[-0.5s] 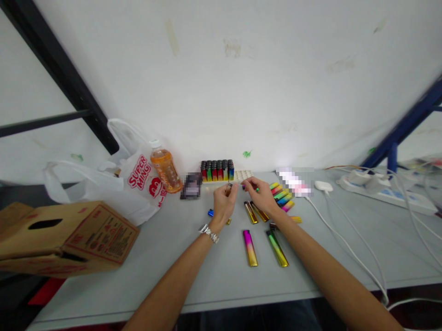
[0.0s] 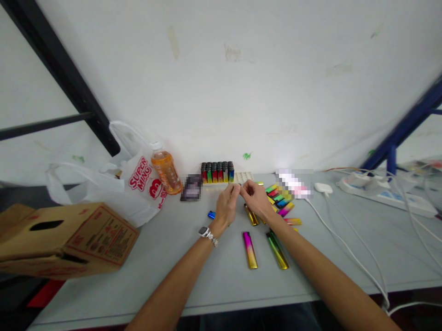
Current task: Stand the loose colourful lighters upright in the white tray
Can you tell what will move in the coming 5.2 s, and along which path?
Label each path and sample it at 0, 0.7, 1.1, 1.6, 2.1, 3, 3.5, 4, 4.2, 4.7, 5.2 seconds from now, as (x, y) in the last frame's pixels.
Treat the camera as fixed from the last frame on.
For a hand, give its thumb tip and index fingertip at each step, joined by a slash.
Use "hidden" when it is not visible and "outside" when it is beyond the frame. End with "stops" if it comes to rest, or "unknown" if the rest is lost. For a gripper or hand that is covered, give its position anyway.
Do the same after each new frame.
gold lighter: (235, 186) (244, 179) (238, 167) (234, 168) (234, 167) (237, 167) stops
blue and gold lighter: (214, 216) (214, 216) (228, 215) (228, 201) (230, 188) (235, 179) (236, 190) (231, 190) (231, 190) (231, 190) (237, 181)
left hand: (237, 185)/(240, 195) (232, 191)/(235, 184) (233, 195)/(228, 196) (230, 203)/(227, 205) (232, 192)/(233, 190) (229, 174)/(235, 189) (229, 178)/(234, 197) (236, 183)/(232, 197) (236, 182)/(232, 198) (237, 185)/(235, 197) (237, 186)/(246, 190)
right hand: (237, 187)/(244, 195) (246, 173)/(248, 171) (237, 165)/(237, 164) (234, 166)/(232, 161) (237, 168)/(232, 159) (245, 170)/(242, 166) (250, 182)/(245, 188) (246, 185)/(242, 192) (245, 186)/(242, 195) (244, 186)/(240, 194) (239, 189)/(240, 190)

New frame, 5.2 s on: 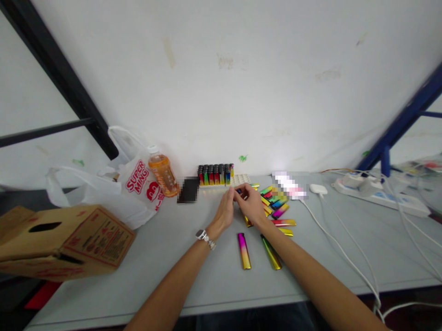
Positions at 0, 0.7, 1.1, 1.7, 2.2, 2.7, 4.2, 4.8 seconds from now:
blue and gold lighter: (230, 183) (237, 174) (232, 171) stops
gold lighter: (248, 221) (246, 218) (230, 209) (230, 199) (227, 193) (222, 187) hidden (238, 176)
left hand: (230, 188)/(241, 192) (246, 215)/(249, 214) (225, 210)/(233, 207) (228, 199)/(227, 201) (228, 187)/(226, 189) (228, 184)/(228, 187) (228, 187)/(234, 197) (242, 207)/(252, 207)
right hand: (232, 191)/(234, 192) (240, 171)/(240, 170) (232, 170)/(230, 169) (229, 167)/(227, 168) (230, 168)/(228, 167) (237, 174)/(235, 172) (231, 188)/(236, 194) (242, 173)/(243, 172)

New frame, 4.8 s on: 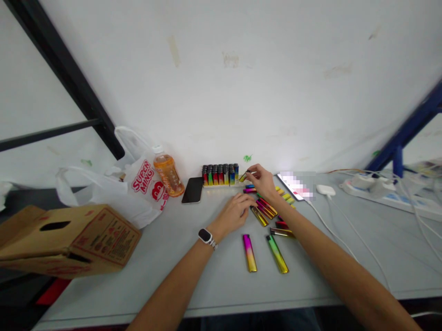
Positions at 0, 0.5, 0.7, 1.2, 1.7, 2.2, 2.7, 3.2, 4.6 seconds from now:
gold lighter: (260, 216) (245, 208) (238, 204) (232, 195) (229, 192) (226, 193) (227, 193) (240, 191) (237, 176)
pink and gold lighter: (249, 253) (249, 253) (249, 253) (249, 253) (249, 253) (249, 253) (249, 253) (249, 253) (235, 205)
left hand: (247, 208)/(258, 208) (239, 210)/(244, 208) (237, 207)/(236, 207) (238, 188)/(232, 191) (238, 187)/(237, 197) (235, 185)/(229, 201) (234, 187)/(231, 200) (254, 208)/(242, 188) (232, 208)/(232, 206)
right hand: (247, 173)/(248, 172) (237, 172)/(236, 172) (236, 170)/(234, 171) (242, 171)/(240, 164) (246, 182)/(244, 185) (244, 185)/(242, 189) (241, 185)/(240, 190) (239, 187)/(240, 190) (239, 175)/(236, 168)

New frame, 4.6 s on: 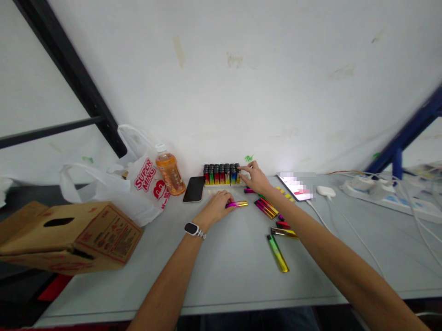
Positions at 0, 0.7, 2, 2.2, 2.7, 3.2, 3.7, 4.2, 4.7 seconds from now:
pink and gold lighter: (236, 204) (233, 187) hidden hidden (242, 180) (240, 175) stops
pink and gold lighter: (249, 191) (249, 191) (249, 191) (249, 191) (249, 191) (249, 191) (255, 191) (248, 194) (235, 192)
left hand: (234, 207)/(233, 205) (240, 186)/(236, 187) (234, 185)/(236, 199) (235, 186)/(242, 196) (237, 196)/(240, 189) (244, 204)/(252, 195) (244, 201)/(249, 194) (241, 201)/(243, 201) (239, 185)/(237, 187)
right hand: (240, 175)/(238, 168) (249, 184)/(247, 185) (238, 190)/(242, 194) (239, 188)/(242, 193) (244, 176)/(245, 174) (241, 174)/(238, 173) (241, 173)/(238, 174) (239, 174)/(236, 172) (247, 180)/(245, 182)

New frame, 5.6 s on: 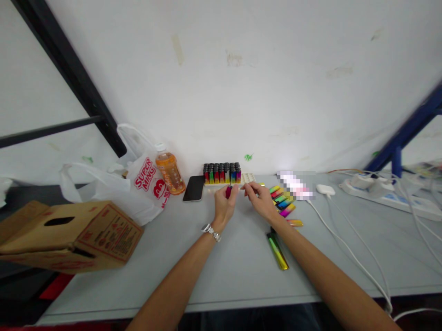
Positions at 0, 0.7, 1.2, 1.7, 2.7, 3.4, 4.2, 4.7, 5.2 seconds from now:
pink and gold lighter: (229, 191) (243, 184) (252, 180) (246, 170) stops
magenta and gold lighter: (264, 208) (264, 208) (264, 208) (263, 207) (234, 190) (233, 193) (232, 192) (248, 185) (264, 179)
right hand: (245, 185)/(242, 192) (238, 189)/(241, 193) (254, 175)/(256, 173) (248, 167)/(248, 166) (246, 169)/(243, 161) (248, 185)/(246, 190) (246, 185)/(244, 193) (246, 186)/(248, 188) (268, 174)/(271, 174)

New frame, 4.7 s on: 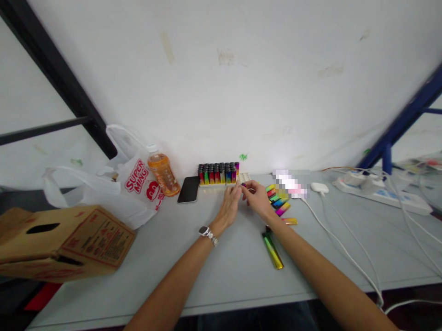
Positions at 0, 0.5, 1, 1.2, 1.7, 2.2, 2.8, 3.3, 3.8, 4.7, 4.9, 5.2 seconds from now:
magenta and gold lighter: (242, 186) (258, 179) (238, 168) (238, 169) (237, 170) (237, 170) (237, 170) (237, 170) (237, 170) hidden hidden hidden
blue and gold lighter: (251, 185) (251, 185) (245, 194) (240, 195) (238, 192) (229, 187) (228, 193) (228, 193) (235, 190) (238, 171) stops
left hand: (239, 190)/(241, 183) (245, 198)/(252, 187) (236, 203)/(243, 197) (234, 203)/(240, 198) (234, 193)/(235, 194) (233, 185)/(232, 188) (239, 189)/(228, 177) (234, 190)/(226, 177) (234, 191)/(231, 177) (243, 208)/(257, 203) (244, 208)/(257, 200) (245, 206)/(252, 199)
right hand: (240, 186)/(242, 188) (262, 174)/(265, 173) (241, 168)/(240, 166) (237, 168)/(236, 166) (238, 169)/(236, 163) (242, 179)/(240, 183) (242, 185)/(240, 193) (239, 186)/(237, 192) (235, 189)/(238, 190) (238, 169)/(236, 169) (239, 169)/(236, 167) (244, 175)/(242, 167)

